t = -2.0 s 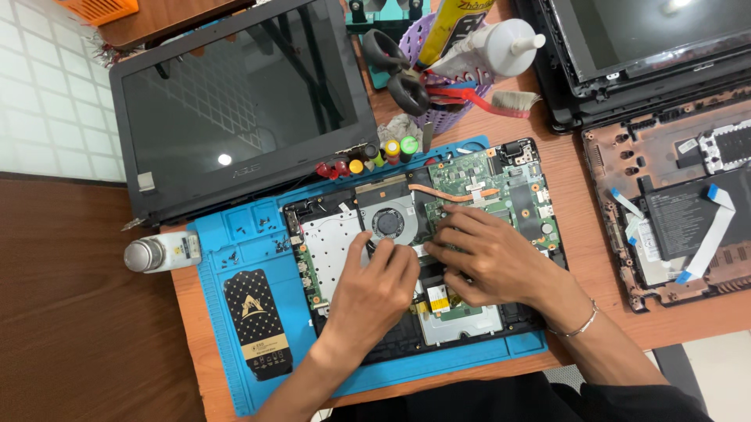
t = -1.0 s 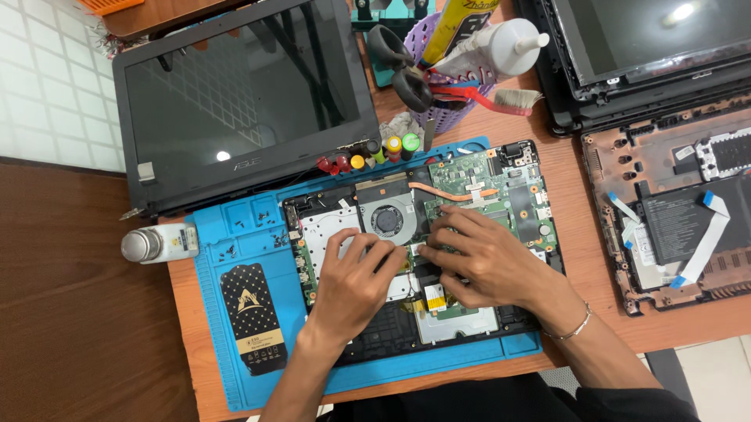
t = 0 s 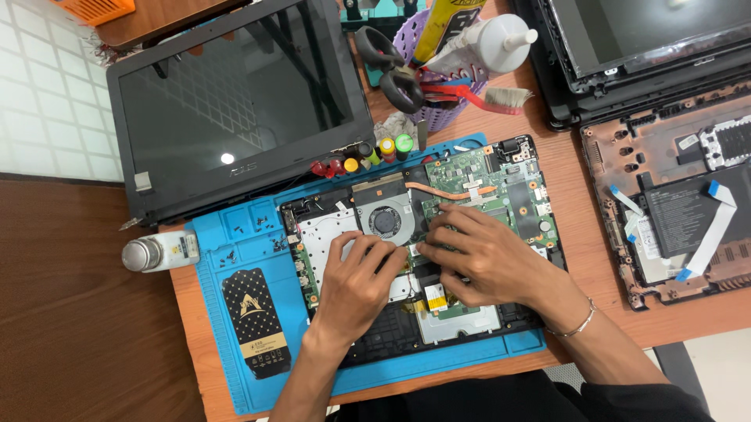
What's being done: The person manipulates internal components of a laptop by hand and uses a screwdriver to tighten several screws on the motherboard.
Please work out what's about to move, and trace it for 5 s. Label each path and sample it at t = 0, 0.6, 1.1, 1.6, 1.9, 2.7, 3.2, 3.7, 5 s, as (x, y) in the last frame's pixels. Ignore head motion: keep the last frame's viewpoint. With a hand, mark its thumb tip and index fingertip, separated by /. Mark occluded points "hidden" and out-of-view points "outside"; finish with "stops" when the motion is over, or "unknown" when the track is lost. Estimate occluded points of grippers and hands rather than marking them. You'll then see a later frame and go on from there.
left hand: (395, 264)/(400, 253) (392, 262)/(400, 249) (377, 265)/(379, 255) (376, 268)/(380, 254) (376, 268)/(380, 254) (376, 267)/(377, 254) (376, 269)/(377, 256) (397, 273)/(402, 256) (395, 273)/(400, 253)

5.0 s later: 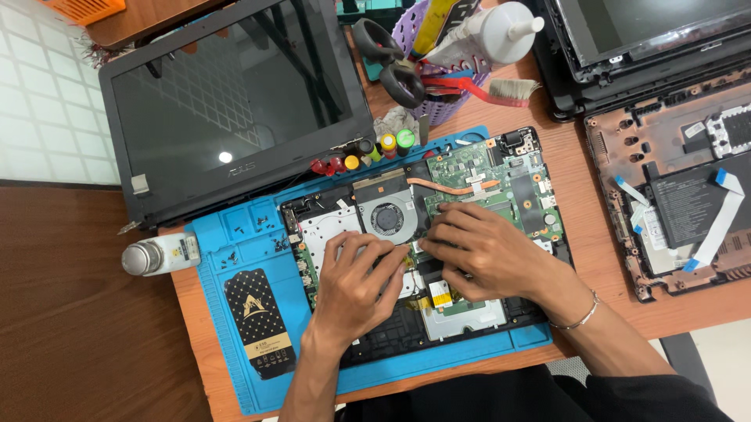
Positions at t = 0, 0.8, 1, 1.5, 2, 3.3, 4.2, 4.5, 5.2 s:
left hand: (399, 269)/(403, 249) (403, 270)/(406, 251) (403, 267)/(408, 249) (405, 272)/(405, 258) (403, 281)/(395, 268) (398, 288)/(399, 270) (395, 291)/(389, 286) stops
right hand: (447, 267)/(427, 245) (448, 265)/(428, 246) (448, 267)/(429, 245) (451, 268)/(428, 246) (448, 270)/(424, 248) (445, 275)/(415, 253) (443, 276)/(420, 259) (441, 279)/(420, 261) (443, 252)/(419, 231)

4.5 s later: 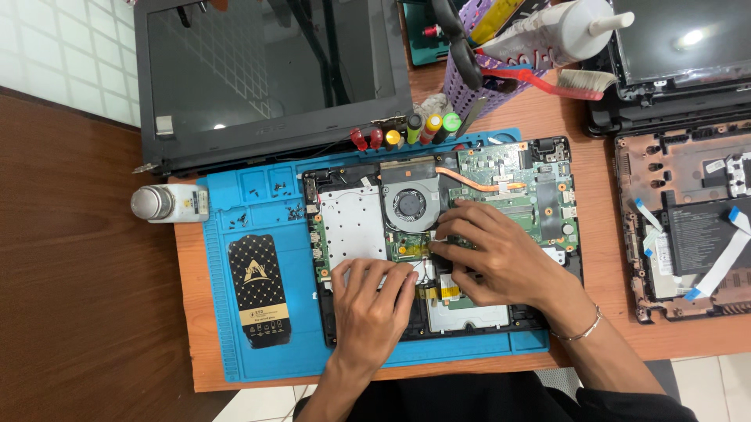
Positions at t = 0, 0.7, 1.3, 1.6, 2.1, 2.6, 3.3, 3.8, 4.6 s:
left hand: (414, 277)/(408, 269) (412, 276)/(404, 269) (402, 247)/(393, 216) (398, 246)/(394, 216) (403, 239)/(396, 201) (408, 240)/(399, 198) (377, 245)/(393, 214) (376, 248)/(393, 215) (400, 268)/(396, 261)
right hand: (456, 270)/(438, 249) (461, 243)/(442, 218) (468, 250)/(438, 219) (471, 242)/(438, 218) (471, 240)/(440, 217) (471, 237)/(435, 199) (469, 239)/(434, 202) (465, 242)/(429, 207) (447, 243)/(428, 210)

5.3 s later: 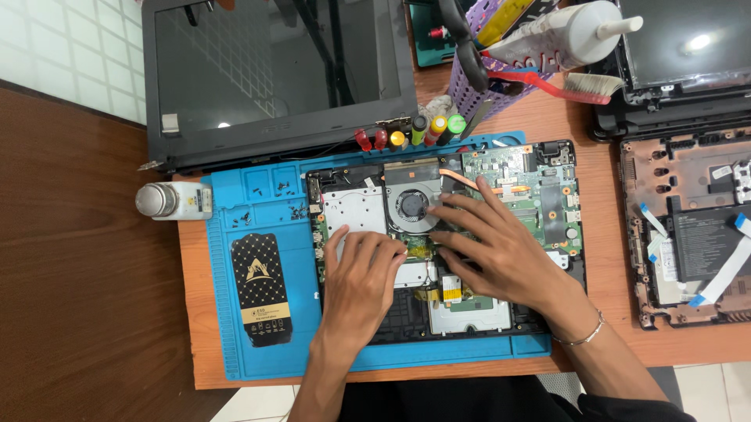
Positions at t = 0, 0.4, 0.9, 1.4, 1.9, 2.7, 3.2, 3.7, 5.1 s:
left hand: (401, 258)/(400, 251) (406, 252)/(406, 244) (404, 250)/(403, 242) (420, 260)/(411, 249) (417, 256)/(412, 253) (415, 258)/(410, 249) (418, 258)/(416, 249) (421, 262)/(417, 251) (402, 250)/(397, 248)
right hand: (446, 256)/(435, 237) (445, 263)/(441, 259) (432, 266)/(429, 250) (439, 250)/(435, 237) (440, 249)/(434, 234) (443, 249)/(435, 234) (445, 252)/(436, 236) (443, 251)/(435, 234) (452, 265)/(437, 254)

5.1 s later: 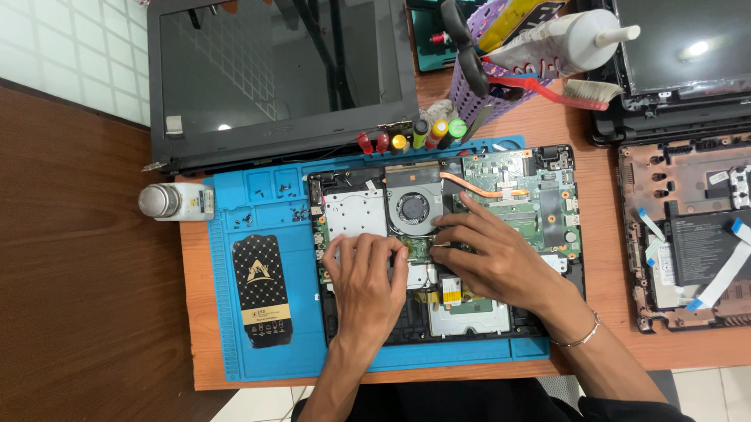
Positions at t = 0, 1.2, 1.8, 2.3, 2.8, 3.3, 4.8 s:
left hand: (403, 252)/(398, 250) (398, 254)/(393, 252) (396, 253)/(392, 252) (398, 255)/(393, 253) (400, 257)/(395, 255) (404, 256)/(399, 252) (413, 276)/(411, 269)
right hand: (453, 266)/(437, 256) (432, 269)/(429, 254) (429, 268)/(435, 259) (423, 269)/(429, 259) (425, 267)/(431, 257) (441, 275)/(423, 261) (436, 273)/(430, 260)

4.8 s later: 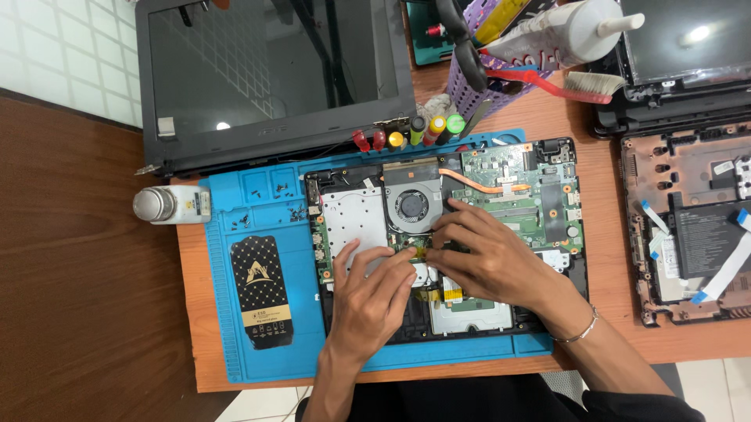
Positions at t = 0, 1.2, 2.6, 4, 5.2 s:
left hand: (413, 275)/(410, 268) (413, 275)/(411, 271) (408, 271)/(409, 267) (412, 293)/(418, 280) (390, 261)/(402, 241)
right hand: (436, 272)/(429, 259) (441, 277)/(426, 267) (438, 280)/(420, 264) (452, 274)/(433, 258) (420, 261)/(416, 243)

